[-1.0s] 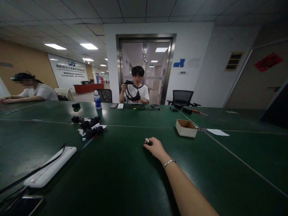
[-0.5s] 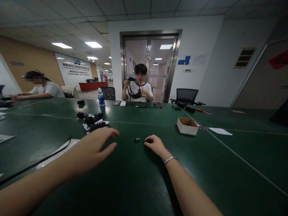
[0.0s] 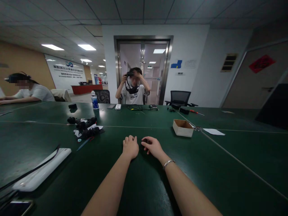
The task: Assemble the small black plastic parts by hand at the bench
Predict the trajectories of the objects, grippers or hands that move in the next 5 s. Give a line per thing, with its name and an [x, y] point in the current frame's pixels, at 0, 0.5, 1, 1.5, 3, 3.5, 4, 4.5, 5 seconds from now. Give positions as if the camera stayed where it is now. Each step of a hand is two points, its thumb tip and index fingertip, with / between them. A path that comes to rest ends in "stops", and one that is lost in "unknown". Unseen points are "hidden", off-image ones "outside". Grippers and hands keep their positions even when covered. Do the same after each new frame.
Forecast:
small metal threaded fitting: [134, 143] [136, 141] [137, 138] [140, 138] [140, 138] [140, 140] [140, 140] [139, 143] [139, 141]
left hand: [137, 144]/[137, 138] [140, 140]/[142, 139] [138, 134]/[137, 135] [140, 138]/[138, 136] [140, 138]/[141, 138] [141, 137]/[140, 141] [141, 139]/[140, 138] [139, 138]/[138, 135] [138, 139]/[140, 136]
right hand: [142, 143]/[141, 141] [145, 146]/[143, 141] [144, 138]/[142, 137] [145, 136]/[144, 136] [145, 139]/[143, 136] stops

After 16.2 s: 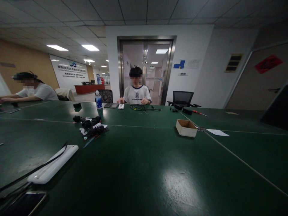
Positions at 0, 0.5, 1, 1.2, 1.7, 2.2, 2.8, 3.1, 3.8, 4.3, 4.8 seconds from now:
small black plastic part: hidden [140, 155] [149, 141] [148, 138] [146, 136] stops

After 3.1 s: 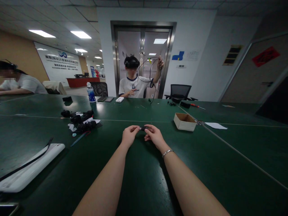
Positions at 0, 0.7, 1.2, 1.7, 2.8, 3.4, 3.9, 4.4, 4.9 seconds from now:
left hand: [140, 128]/[140, 127] [139, 127]/[139, 130] [139, 127]/[138, 133] [139, 126]/[138, 134] [138, 126]/[137, 135] [140, 129]/[140, 129] [139, 127]/[139, 132] [138, 125]/[137, 135] [141, 133]/[140, 125]

